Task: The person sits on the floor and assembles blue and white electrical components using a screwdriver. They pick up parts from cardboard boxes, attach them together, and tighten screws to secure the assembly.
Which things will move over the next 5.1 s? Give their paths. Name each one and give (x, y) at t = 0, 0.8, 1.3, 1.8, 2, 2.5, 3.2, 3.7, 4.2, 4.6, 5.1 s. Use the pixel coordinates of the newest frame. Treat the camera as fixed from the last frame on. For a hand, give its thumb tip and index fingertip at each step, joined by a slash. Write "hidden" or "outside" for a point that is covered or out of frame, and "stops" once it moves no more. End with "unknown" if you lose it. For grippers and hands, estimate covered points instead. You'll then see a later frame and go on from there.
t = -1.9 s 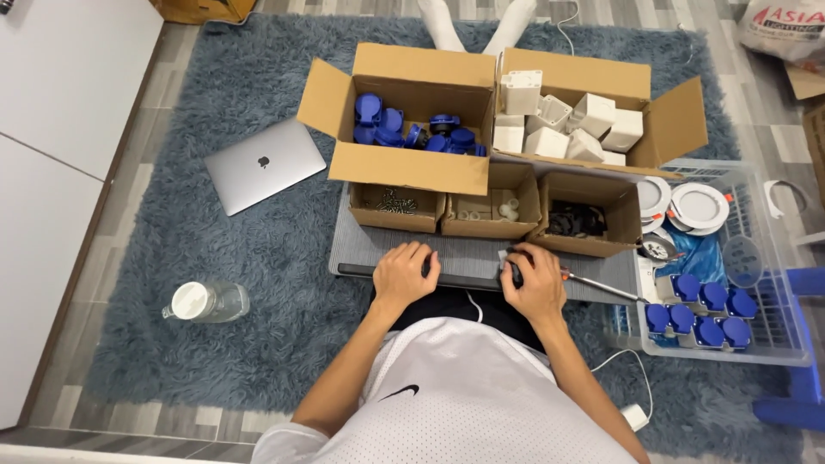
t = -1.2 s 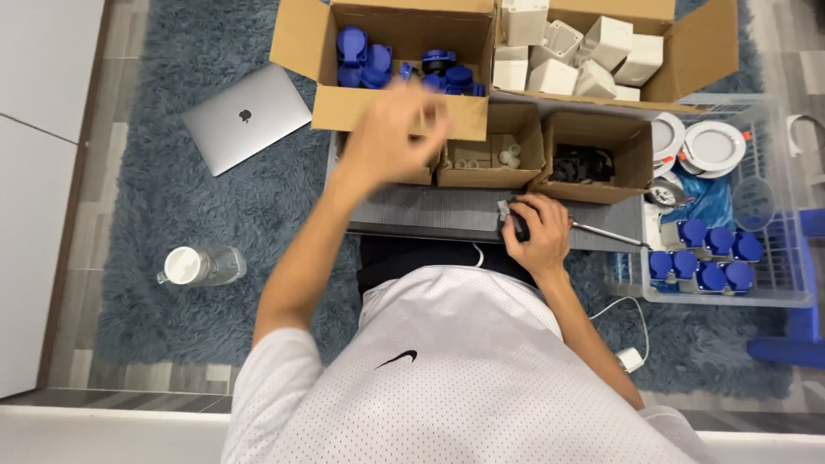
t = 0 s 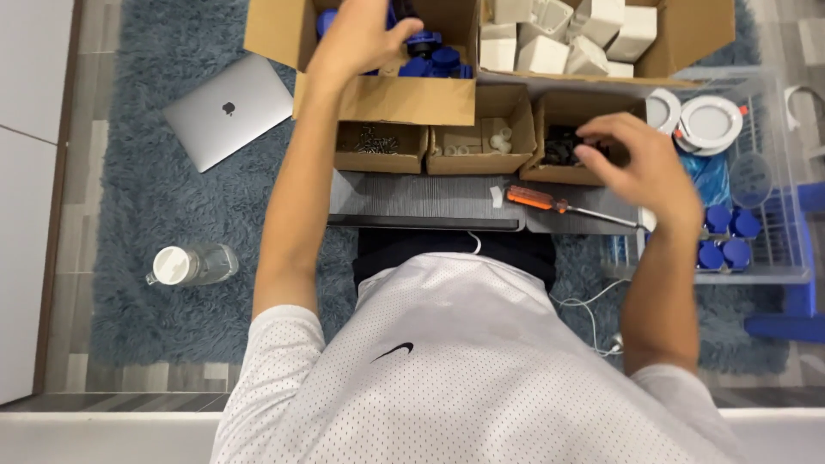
blue socket with flip lid and black core: (393, 15) (458, 214) (466, 208) (464, 201) (467, 196) (470, 190) (475, 192) (480, 190) (476, 196) stops
black rubber gasket: hidden hidden (593, 135) (491, 198) (492, 210) (486, 198) (489, 190) (489, 187) (486, 194) (477, 197) (480, 197)
left hand: (417, 25)/outside (478, 245)/(473, 200) (480, 224)/(469, 192) (478, 213)/(466, 182) (479, 208)/(464, 179) (480, 204)/(463, 175) (484, 214)/(465, 177) (464, 214)/(466, 186) (460, 212)/(457, 191) (467, 215)/(466, 196) (475, 221)/(471, 183)
right hand: (580, 152)/(579, 134) (566, 166)/(558, 140) (589, 141)/(585, 125) (502, 196)/(499, 197) (503, 199)/(498, 198) (500, 188)/(494, 190) (511, 183)/(519, 178) (512, 187)/(521, 180) (502, 195)/(508, 195) (488, 200)/(491, 201) (496, 199)/(497, 201)

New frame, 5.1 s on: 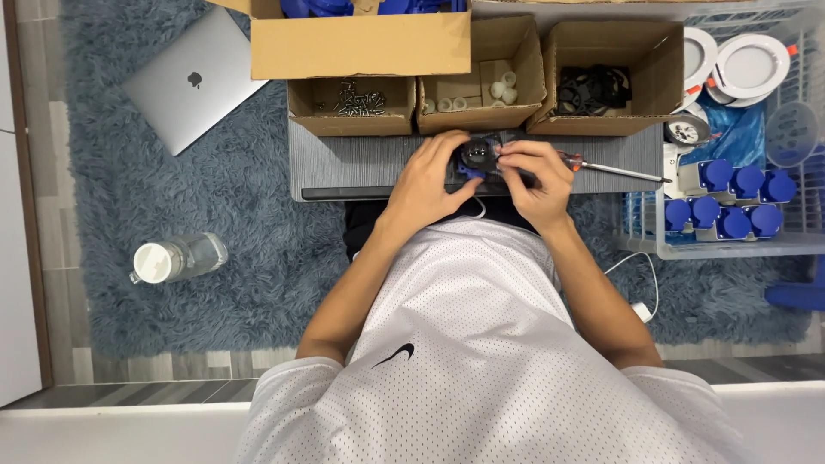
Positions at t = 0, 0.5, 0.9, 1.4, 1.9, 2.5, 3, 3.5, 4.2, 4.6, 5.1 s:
blue socket with flip lid and black core: (477, 157) (480, 158) (481, 157) (479, 157) (479, 159) (479, 158) (478, 159) (480, 166) (495, 185) (476, 177) (470, 173)
black rubber gasket: (481, 155) (481, 154) (481, 154) (479, 152) (479, 155) (479, 157) (478, 158) (480, 166) (495, 187) (476, 179) (470, 174)
left hand: (476, 182)/(471, 138) (464, 161)/(473, 158) (466, 158)/(472, 159) (463, 160)/(469, 162) (466, 166)/(470, 168) (459, 169)/(467, 171) (471, 188)/(464, 175) (478, 188)/(456, 174) (490, 205)/(469, 201) (476, 202)/(478, 137) (474, 195)/(480, 150)
right hand: (499, 156)/(500, 158) (495, 155)/(493, 154) (496, 157)/(494, 156) (493, 160)/(491, 158) (494, 166)/(488, 164) (498, 169)/(491, 170) (500, 170)/(491, 171) (500, 172)/(498, 169) (510, 170)/(515, 162) (497, 162)/(497, 153) outside

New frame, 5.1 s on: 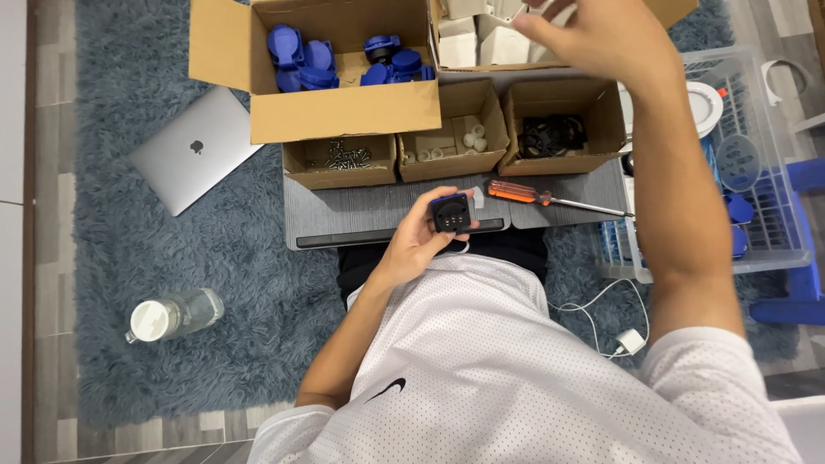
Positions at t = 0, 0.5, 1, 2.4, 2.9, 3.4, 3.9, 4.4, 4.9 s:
blue socket with flip lid and black core: (450, 213) (449, 211) (435, 205) (428, 210) (456, 234) (468, 246) (473, 249) (471, 244) (464, 233)
white plastic socket housing: (504, 48) (498, 44) hidden (481, 213) (487, 238) (494, 246) (497, 249) (495, 242) (473, 206)
left hand: (455, 232)/(456, 192) (454, 237)/(450, 184) (427, 224)/(430, 177) (441, 237)/(423, 182) (463, 257)/(460, 211) (471, 270)/(472, 227) (476, 278)/(476, 231) (482, 274)/(479, 229) (480, 257)/(466, 204)
right hand: (519, 24)/(534, 16) (480, 61)/(506, 32) unknown

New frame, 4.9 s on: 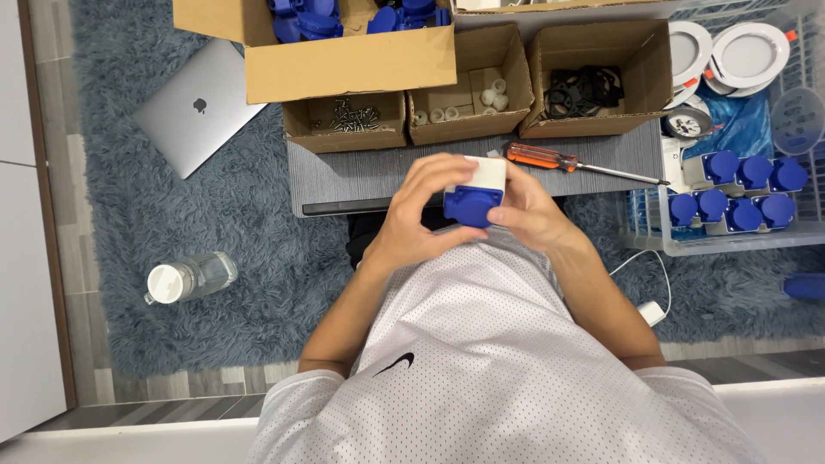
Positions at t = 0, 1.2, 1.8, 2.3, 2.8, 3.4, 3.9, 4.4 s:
blue socket with flip lid and black core: (472, 206) (442, 205) (447, 188) (450, 190) (448, 190) (439, 192) (438, 190) (432, 190)
white plastic socket housing: (482, 177) (435, 175) (442, 157) (450, 159) (447, 160) (440, 162) stops
small white plastic plug: hidden hidden hidden hidden hidden (487, 89) (494, 155) (473, 165)
left hand: (487, 234)/(474, 176) (461, 212)/(436, 151) (463, 194)/(442, 129) (464, 190)/(445, 125) (463, 191)/(446, 127) (453, 192)/(441, 134) (454, 196)/(429, 145) (450, 189)/(434, 138)
right hand: (488, 213)/(471, 168) (491, 174)/(473, 132) (450, 93)/(449, 80) (461, 107)/(466, 88) (448, 121)/(439, 103) (480, 100)/(483, 86) (500, 161)/(497, 143) (478, 171)/(472, 159)

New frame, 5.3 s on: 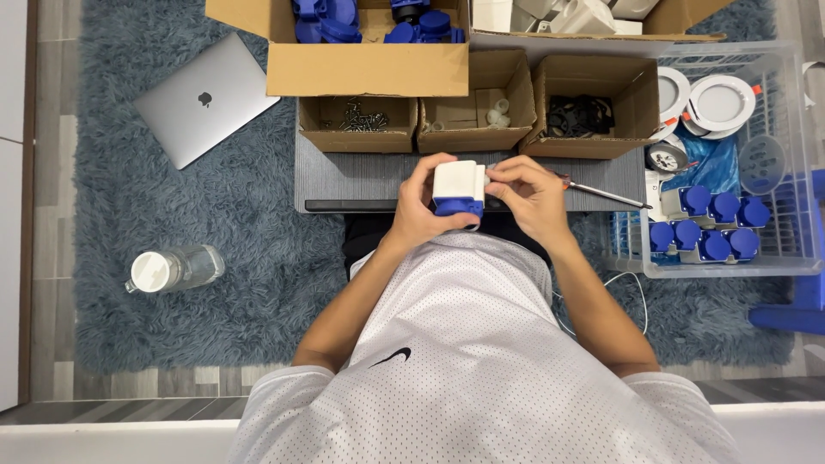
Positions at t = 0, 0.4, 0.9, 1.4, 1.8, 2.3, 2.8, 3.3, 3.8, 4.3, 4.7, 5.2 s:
orange-handled screwdriver: (572, 184) (572, 184) (572, 184) (573, 191) (567, 208) (510, 247) (409, 306) (434, 293) (442, 276) (438, 289) (448, 277) (326, 86)
blue socket with flip lid and black core: (458, 209) (465, 230) (458, 210) (455, 193) (451, 186) (445, 167) stops
white plastic socket housing: (459, 182) (471, 206) (458, 184) (450, 176) (446, 180) stops
left hand: (476, 225)/(451, 159) (489, 236)/(480, 191) (478, 224)/(452, 161) (474, 194)/(443, 167) (461, 178)/(440, 169) (464, 239)/(440, 230) (505, 328)/(480, 316) (452, 303)/(439, 298) (452, 314)/(436, 311) (524, 316)/(495, 312) (530, 322)/(498, 318) (533, 333)/(495, 320)
right hand: (484, 183)/(486, 174) (499, 177)/(484, 197) (509, 182)/(506, 186) (533, 185)/(540, 163) (536, 190)/(546, 169) (473, 249)/(466, 241) (397, 316)/(388, 309) (417, 328)/(410, 306) (429, 318)/(428, 295) (429, 324)/(432, 301) (437, 315)/(442, 293) (513, 143)/(557, 109)

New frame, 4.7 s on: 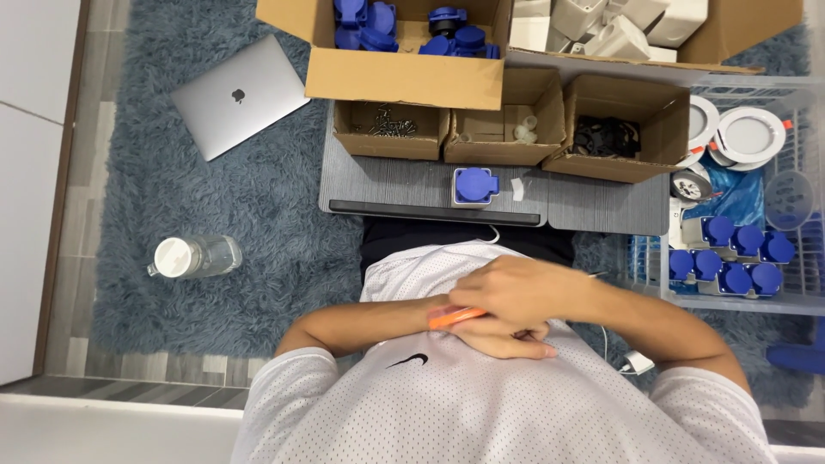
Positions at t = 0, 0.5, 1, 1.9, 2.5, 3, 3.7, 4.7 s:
orange-handled screwdriver: (490, 308) (504, 163) (452, 125) (507, 132) (584, 159) (596, 160) (595, 163) (548, 173)
blue socket with flip lid and black core: (474, 184) (474, 184) (474, 184) (474, 184) (474, 184) (474, 184) (474, 184) (484, 200)
white plastic socket housing: (470, 192) (470, 192) (470, 192) (470, 192) (470, 192) (470, 192) (470, 192) (478, 209)
small metal screw: hidden hidden hidden (418, 117) (444, 146) (454, 148) (456, 157) hidden
left hand: (549, 350)/(516, 342) (552, 361)/(514, 344) (554, 361)/(517, 355) (508, 258)/(502, 256) (453, 152)/(444, 133) (452, 151)/(454, 140) (455, 157)/(459, 146) (507, 217)/(503, 189)
right hand: (457, 335)/(463, 313) (552, 176)/(600, 148) (452, 138)/(468, 124) (543, 141)/(578, 125) (655, 163)/(702, 148) (675, 162)/(724, 146) (669, 169)/(728, 136) (566, 160)/(609, 107)

